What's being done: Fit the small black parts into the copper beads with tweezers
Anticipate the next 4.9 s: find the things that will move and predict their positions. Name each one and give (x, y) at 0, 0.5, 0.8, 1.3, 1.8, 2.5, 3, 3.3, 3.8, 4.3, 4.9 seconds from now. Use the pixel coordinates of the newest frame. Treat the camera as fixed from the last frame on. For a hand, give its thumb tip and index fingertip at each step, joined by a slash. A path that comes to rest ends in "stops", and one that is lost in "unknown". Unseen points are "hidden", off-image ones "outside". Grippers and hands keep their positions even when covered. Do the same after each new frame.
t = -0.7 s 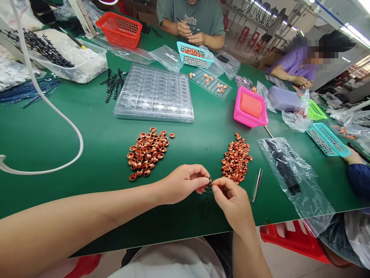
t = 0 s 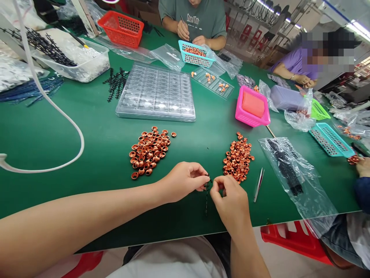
black plastic sprue with small parts: (207, 195) (207, 194) (210, 191) (207, 192) (206, 193) (208, 193) (209, 190) (211, 187) stops
left hand: (210, 179)/(208, 180) (212, 177)/(207, 177) (213, 181)/(210, 181) (211, 184)/(208, 181) (210, 182)/(206, 179) (211, 180)/(208, 177) (213, 185)/(213, 178) (214, 189)/(210, 185) (212, 184)/(207, 182) stops
right hand: (217, 183)/(214, 187) (219, 185)/(215, 187) (216, 188)/(212, 190) (215, 188)/(211, 192) (218, 185)/(215, 188) (221, 188)/(217, 188) (215, 192)/(214, 196) (218, 190)/(215, 193) (220, 188)/(217, 190) (221, 190)/(217, 190) (216, 194)/(211, 197)

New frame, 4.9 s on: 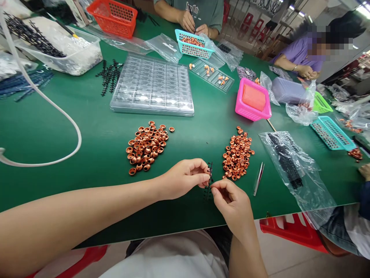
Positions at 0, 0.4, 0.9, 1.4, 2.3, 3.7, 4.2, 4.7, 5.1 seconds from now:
left hand: (213, 179)/(207, 177) (214, 184)/(212, 180) (208, 180)/(204, 180) (206, 181)/(204, 183) (209, 177)/(205, 180) (211, 185)/(206, 186) (210, 185)/(206, 185) (211, 186)/(209, 188) (212, 190)/(208, 189)
right hand: (215, 189)/(211, 192) (215, 189)/(213, 192) (211, 184)/(209, 188) (212, 183)/(211, 186) (223, 186)/(219, 184) (221, 186)/(219, 188) (222, 187)/(219, 189) (217, 192)/(214, 196) (215, 192)/(213, 195)

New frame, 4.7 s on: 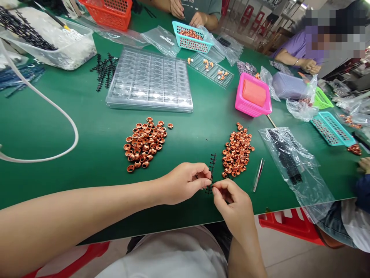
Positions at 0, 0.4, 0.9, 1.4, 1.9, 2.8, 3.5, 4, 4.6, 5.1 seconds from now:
black plastic sprue with small parts: (212, 173) (213, 174) (209, 170) (211, 172) (211, 173) (209, 169) (210, 173) (208, 169) (213, 172) (203, 187)
left hand: (211, 182)/(209, 185) (212, 186)/(208, 186) (210, 181)/(205, 181) (211, 182)/(208, 184) (212, 184)/(208, 185) (211, 182)/(206, 183) (214, 185)/(209, 185) (211, 181)/(206, 181) (211, 187)/(206, 186) (206, 193)/(211, 194)
right hand: (217, 189)/(213, 192) (215, 188)/(213, 192) (221, 188)/(219, 192) (223, 189)/(220, 191) (215, 191)/(213, 194) (222, 190)/(219, 193) (219, 194)/(214, 197) (216, 189)/(213, 192) (224, 187)/(221, 190) (238, 192)/(239, 181)

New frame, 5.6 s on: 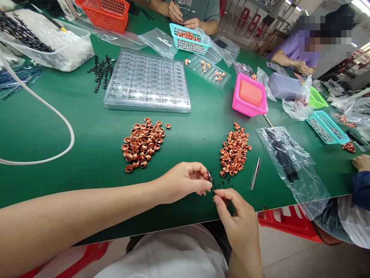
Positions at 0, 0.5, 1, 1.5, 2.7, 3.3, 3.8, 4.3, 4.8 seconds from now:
black plastic sprue with small parts: (208, 182) (203, 206) (204, 200) (201, 206) (207, 201) (207, 207) (208, 203) (208, 202) (210, 199)
left hand: (214, 187)/(209, 182) (212, 200)/(208, 195) (211, 197)/(208, 197) (210, 192)/(205, 193) (213, 195)/(209, 194) (208, 194)/(205, 196) (212, 192)/(206, 193) (212, 189)/(207, 190) (213, 194)/(210, 194)
right hand: (218, 197)/(214, 197) (220, 187)/(216, 189) (218, 187)/(216, 191) (225, 185)/(222, 188) (219, 188)/(215, 191) (216, 190)/(214, 192) (226, 188)/(225, 191) (226, 189)/(224, 192) (218, 191)/(215, 194)

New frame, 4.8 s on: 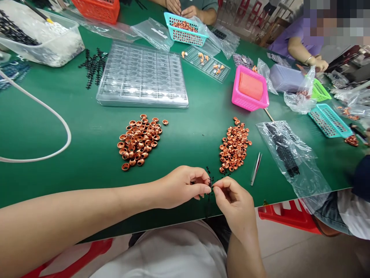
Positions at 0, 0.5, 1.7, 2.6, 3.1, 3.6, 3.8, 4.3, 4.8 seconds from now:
black plastic sprue with small parts: (209, 196) (207, 193) (205, 186) (208, 194) (209, 193) (211, 195) (210, 193) (209, 188) (208, 184)
left hand: (212, 191)/(208, 191) (211, 185)/(206, 189) (209, 180)/(203, 187) (208, 179)/(204, 184) (210, 180)/(204, 184) (212, 183)/(208, 188) (211, 185)/(208, 190) (212, 186)/(210, 189) (212, 184)/(209, 185)
right hand: (217, 188)/(214, 191) (214, 187)/(212, 190) (212, 183)/(209, 186) (229, 184)/(227, 188) (227, 186)/(225, 189) (224, 192)/(220, 190) (217, 191)/(214, 195) (216, 193)/(217, 198) (216, 185)/(216, 190)

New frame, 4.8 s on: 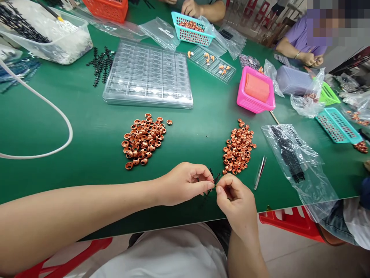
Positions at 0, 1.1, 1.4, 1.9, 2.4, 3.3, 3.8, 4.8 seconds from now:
black plastic sprue with small parts: (212, 187) (210, 177) (210, 178) (211, 180) (209, 179) (207, 184) (212, 182) (210, 179)
left hand: (215, 187)/(212, 188) (210, 179)/(207, 182) (209, 178)/(209, 183) (209, 179)/(211, 183) (210, 178)/(209, 180) (211, 177)/(208, 179) (214, 180)/(211, 182) (210, 182)/(206, 182)
right hand: (219, 189)/(219, 194) (215, 180)/(214, 184) (215, 181)/(215, 186) (215, 183)/(215, 187) (216, 180)/(215, 184) (224, 178)/(221, 181) (220, 186)/(215, 187) (216, 181)/(214, 182)

